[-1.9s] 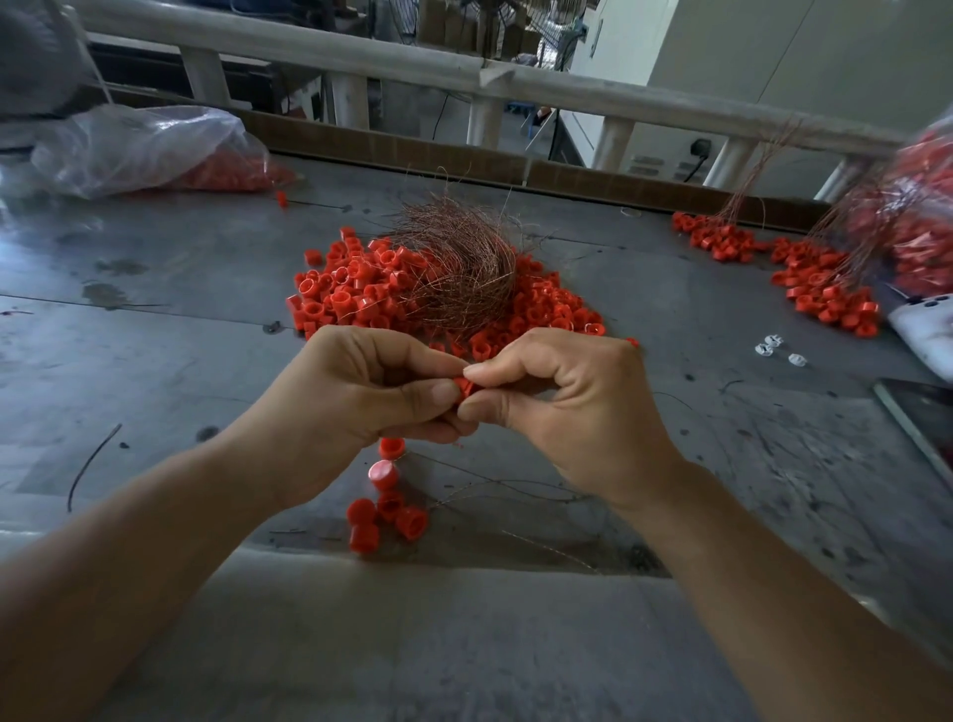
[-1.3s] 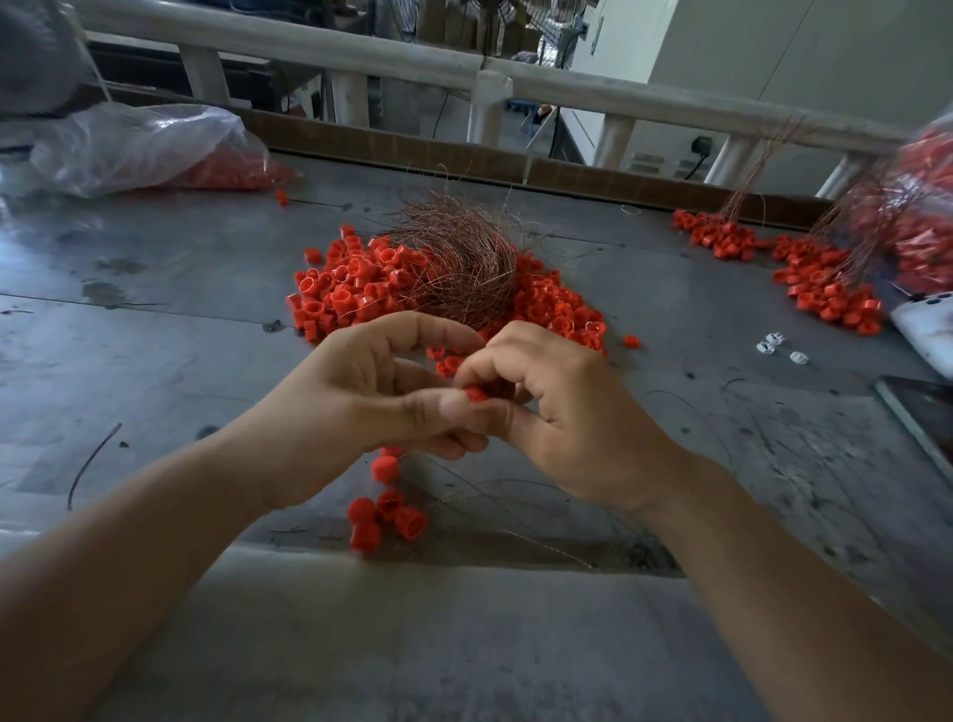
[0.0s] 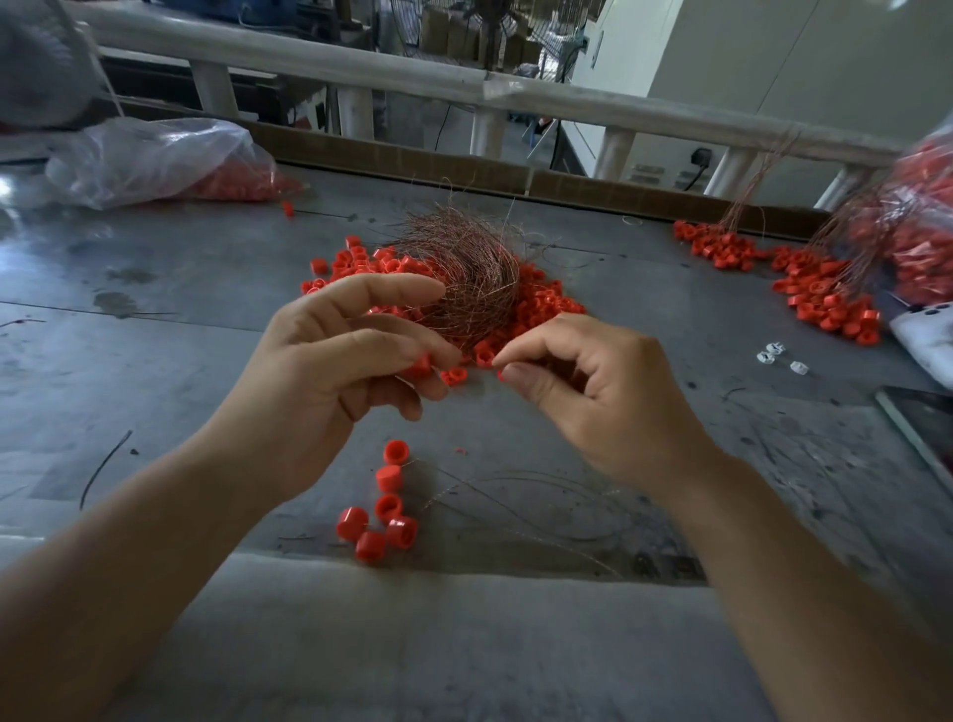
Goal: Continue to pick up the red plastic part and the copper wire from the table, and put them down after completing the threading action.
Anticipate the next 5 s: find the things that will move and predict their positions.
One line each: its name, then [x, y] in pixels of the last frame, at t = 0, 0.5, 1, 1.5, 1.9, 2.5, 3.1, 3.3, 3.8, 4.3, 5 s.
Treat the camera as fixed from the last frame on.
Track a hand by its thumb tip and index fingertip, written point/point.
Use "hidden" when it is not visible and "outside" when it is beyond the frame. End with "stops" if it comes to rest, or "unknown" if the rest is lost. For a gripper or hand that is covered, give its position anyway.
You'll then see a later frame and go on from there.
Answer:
red plastic cap with copper wire: [421, 365] [393, 373] [402, 420] [410, 462] stops
red plastic cap: hidden hidden hidden hidden [363, 349] [409, 383] [430, 377] [437, 376] [451, 373] hidden hidden
thin copper wire: hidden hidden hidden hidden hidden hidden hidden hidden [542, 282] [512, 317] [492, 341]
left hand: [438, 374]/[450, 310] [383, 371]/[415, 380] [442, 447]/[438, 455] [381, 356]/[361, 314] [392, 356]/[385, 340] [443, 405]/[449, 397] [449, 395]/[455, 376] [458, 384]/[465, 361] [460, 375]/[472, 374] [447, 346]/[461, 303] [423, 332]/[460, 360]
right hand: [499, 363]/[487, 359] [517, 400]/[513, 400] [507, 444]/[515, 449] [481, 438]/[487, 436] [482, 432]/[489, 433] [499, 359]/[505, 299] [522, 331]/[520, 312] [524, 323]/[516, 306] [586, 269]/[588, 267] [551, 309]/[549, 302] [526, 345]/[520, 330]

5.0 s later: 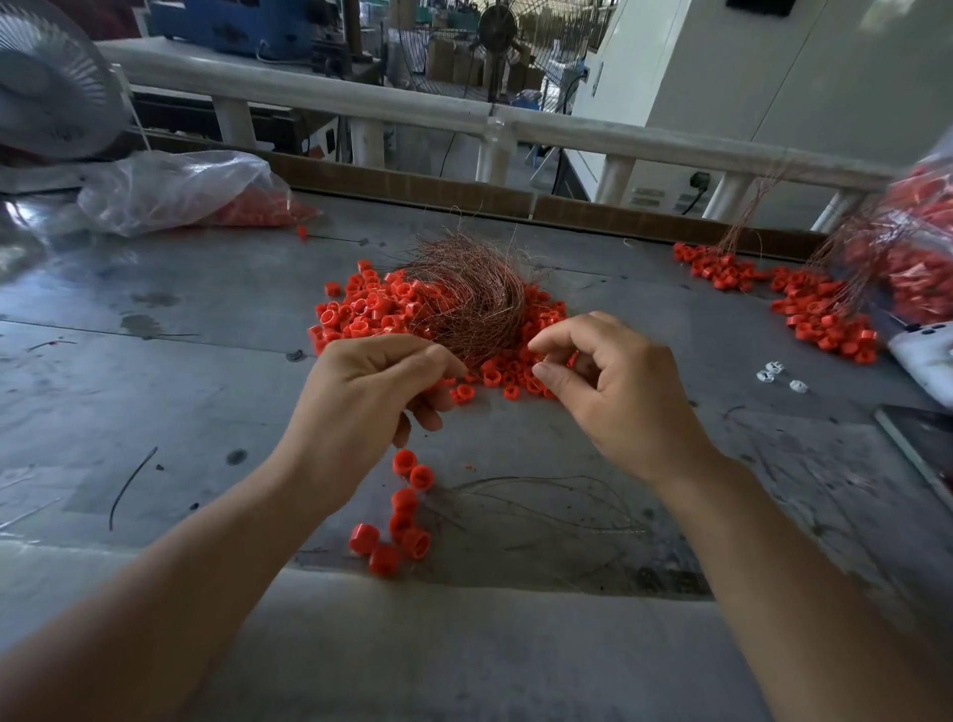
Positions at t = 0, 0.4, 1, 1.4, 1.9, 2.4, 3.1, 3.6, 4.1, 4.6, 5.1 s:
red plastic cap: hidden [406, 376] [431, 398] [451, 395] [479, 391] [474, 386] [481, 381] stops
thin copper wire: [499, 362] [502, 365] [519, 367] [489, 389] [511, 366] [499, 365] [503, 378] [508, 379] [505, 388] stops
left hand: [434, 353]/[469, 380] [409, 344]/[442, 370] [444, 369]/[469, 397] [486, 398]/[512, 409] [490, 427]/[488, 384] [490, 418]/[493, 374] [492, 423]/[505, 352] [468, 400]/[501, 341] [475, 401]/[505, 370] [463, 399]/[498, 359] [467, 405]/[505, 360]
right hand: [531, 365]/[526, 351] [548, 350]/[560, 342] [555, 372]/[559, 358] [490, 390]/[484, 380] [518, 361]/[512, 360] [516, 364]/[500, 358] [502, 377]/[500, 379] [515, 375]/[507, 380] [487, 401]/[476, 394] [498, 374]/[501, 381] [496, 377]/[502, 393]

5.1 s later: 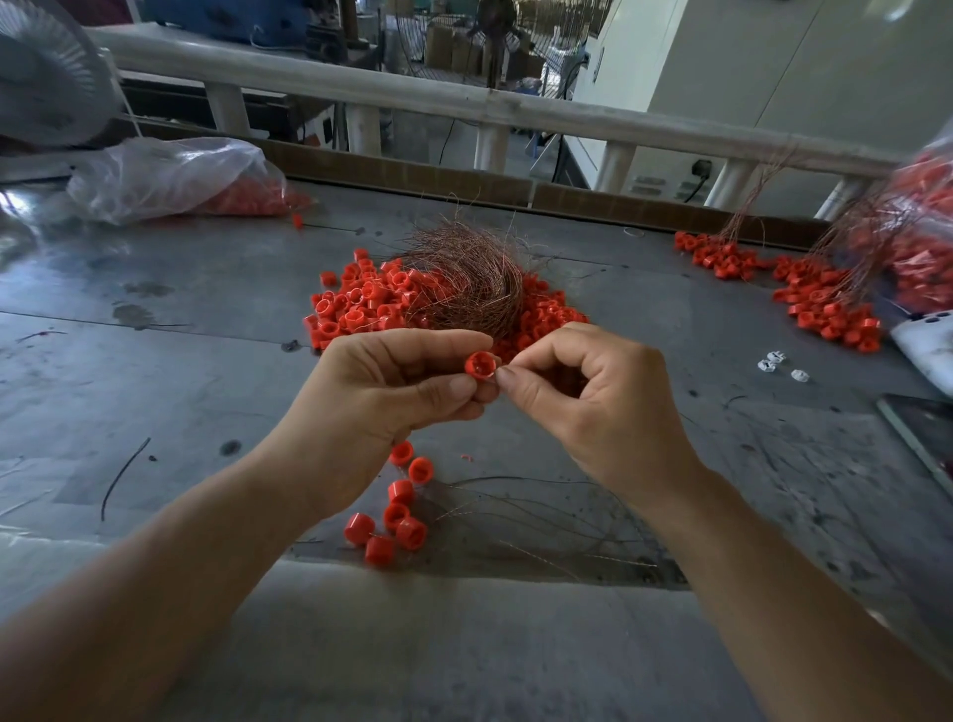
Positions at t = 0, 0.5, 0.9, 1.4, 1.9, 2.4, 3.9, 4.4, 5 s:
red plastic cap: [481, 365] [480, 365] [476, 357] [474, 364] [494, 408] [495, 407] [490, 395] [486, 392] [481, 396]
thin copper wire: [497, 374] [499, 374] [505, 376] [523, 398] [554, 477] [555, 478] [558, 474] [557, 474] [552, 493]
small red plastic insert: hidden hidden hidden hidden hidden hidden [520, 374] [517, 368] [493, 394]
left hand: [462, 394]/[501, 347] [459, 391]/[498, 349] [463, 385]/[492, 347] [463, 385]/[493, 362] [484, 427]/[515, 412] [485, 425]/[517, 407] [479, 416]/[512, 391] [476, 411]/[509, 384] [479, 413]/[494, 387]
right hand: [492, 365]/[499, 381] [492, 370]/[500, 383] [499, 372]/[514, 353] [515, 419]/[525, 390] [580, 368]/[573, 369] [563, 386]/[566, 379] [518, 375]/[507, 363] [505, 390]/[505, 350] [473, 419]/[475, 380]

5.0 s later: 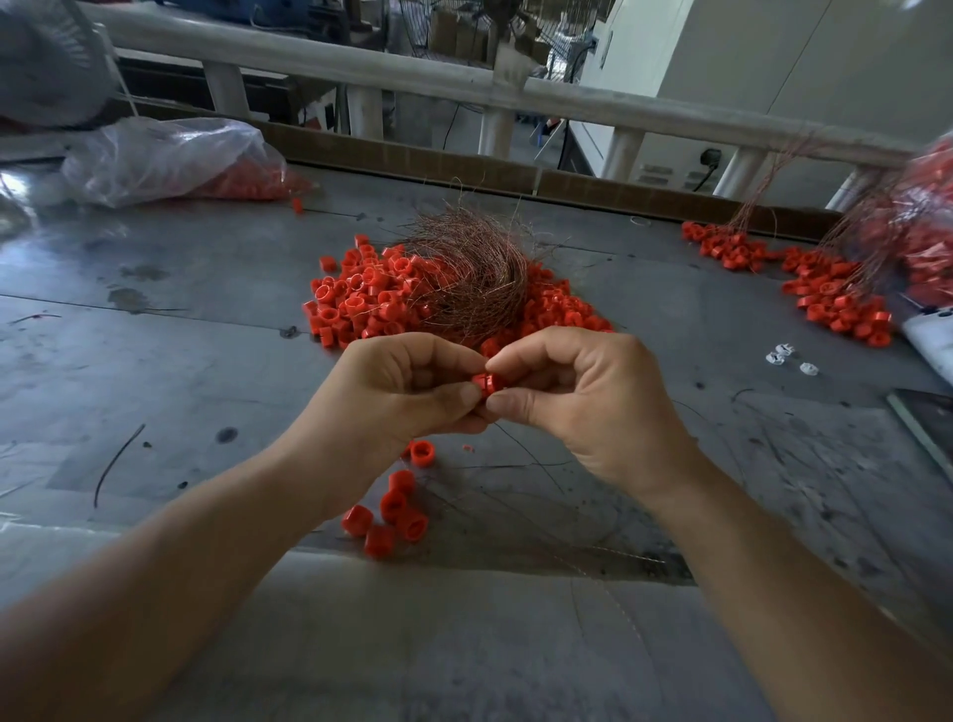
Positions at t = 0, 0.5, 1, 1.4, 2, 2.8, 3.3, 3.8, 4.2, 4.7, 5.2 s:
red plastic cap: [484, 384] [483, 387] [485, 386] [485, 392] [481, 388] [476, 383] [427, 480] stops
thin copper wire: [555, 485] [557, 494] [556, 492] [552, 492] hidden hidden [518, 561] stops
left hand: [482, 402]/[497, 376] [480, 407]/[499, 386] [481, 402]/[510, 385] [479, 410]/[509, 400] [506, 418]/[510, 347] [472, 372]/[490, 326] [424, 356]/[445, 370] [331, 314]/[346, 254] [333, 315]/[363, 292] [383, 284]/[365, 264] [508, 428]/[493, 406]
right hand: [475, 409]/[478, 368] [469, 410]/[472, 378] [475, 400]/[475, 359] [470, 411]/[480, 384] [463, 406]/[469, 400] [465, 412]/[460, 370] [485, 416]/[484, 418] [466, 433]/[482, 431] [475, 423]/[487, 424] [492, 399]/[504, 402] [491, 366]/[490, 298]

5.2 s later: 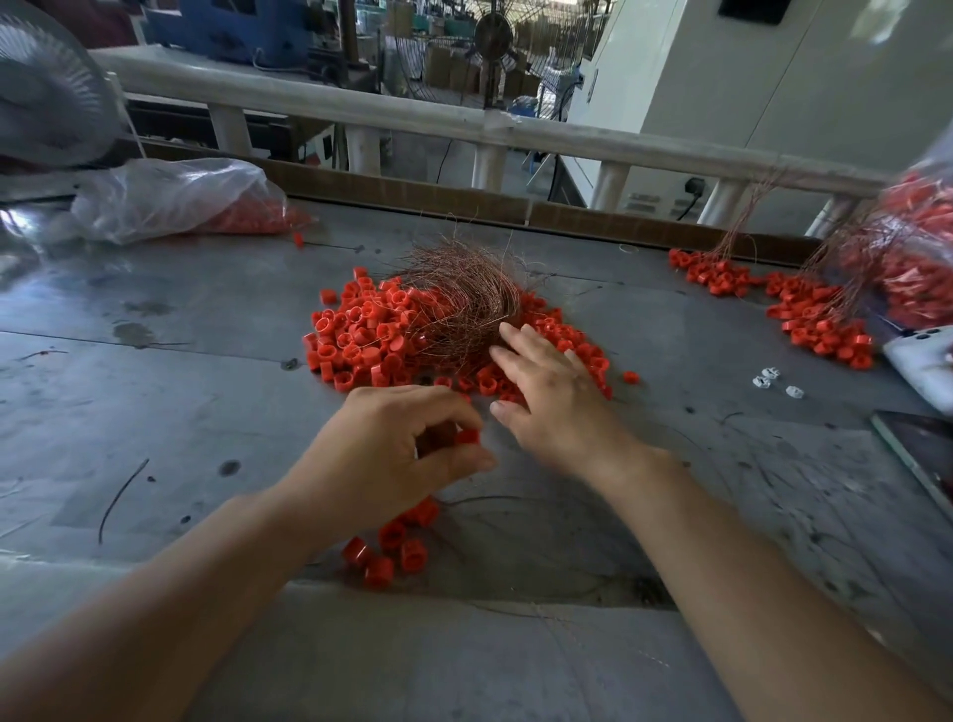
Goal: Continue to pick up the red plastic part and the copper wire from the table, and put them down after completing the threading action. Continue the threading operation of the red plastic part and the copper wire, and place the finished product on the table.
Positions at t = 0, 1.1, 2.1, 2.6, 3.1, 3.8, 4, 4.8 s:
red plastic cap: [466, 436] [452, 393] [463, 388] [474, 387] [472, 388] [468, 389] [473, 401] [475, 414]
thin copper wire: hidden [498, 369] [488, 394] [499, 391] [499, 391] [495, 401] [534, 383] [534, 436]
left hand: [504, 459]/[489, 436] [467, 422]/[466, 375] [474, 426]/[489, 369] [464, 398]/[491, 357] [455, 410]/[491, 360] [451, 408]/[483, 381] [464, 417]/[490, 387] [470, 428]/[497, 404]
right hand: [487, 394]/[485, 329] [514, 364]/[510, 356] [487, 393]/[492, 399] [499, 387]/[500, 393] [513, 390]/[494, 387] [480, 410]/[507, 399] [574, 331]/[579, 366] [555, 381]/[555, 383]

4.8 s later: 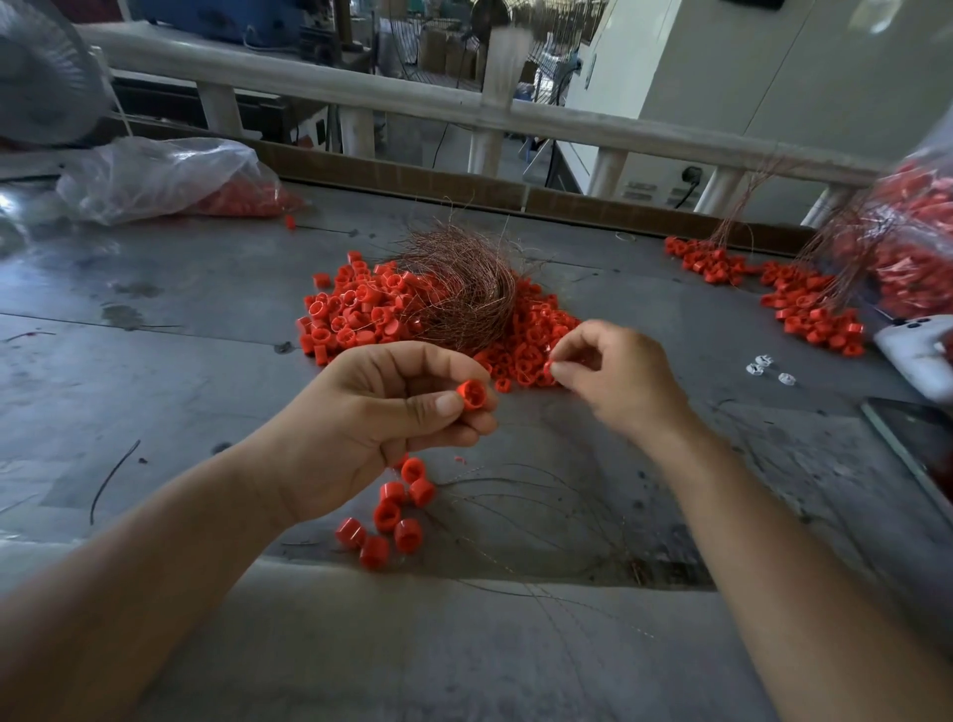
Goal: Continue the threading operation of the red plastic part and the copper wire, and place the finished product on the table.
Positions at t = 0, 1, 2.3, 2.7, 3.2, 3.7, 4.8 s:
red plastic cap: [471, 395] [467, 395] [467, 399] [469, 409] [470, 415] [474, 425] hidden
small red plastic insert: [549, 368] [506, 372] [476, 398] [474, 409] [474, 415] hidden hidden
left hand: [465, 408]/[492, 385] [468, 413]/[491, 383] [463, 411]/[479, 395] [467, 422]/[483, 409] [464, 429]/[488, 420] [461, 436]/[473, 398] [485, 411]/[496, 359]
right hand: [550, 366]/[550, 368] [496, 372]/[488, 351] [462, 418]/[460, 384] [464, 424]/[466, 392] [459, 429]/[466, 402] [448, 441]/[435, 408] [445, 434]/[446, 371]

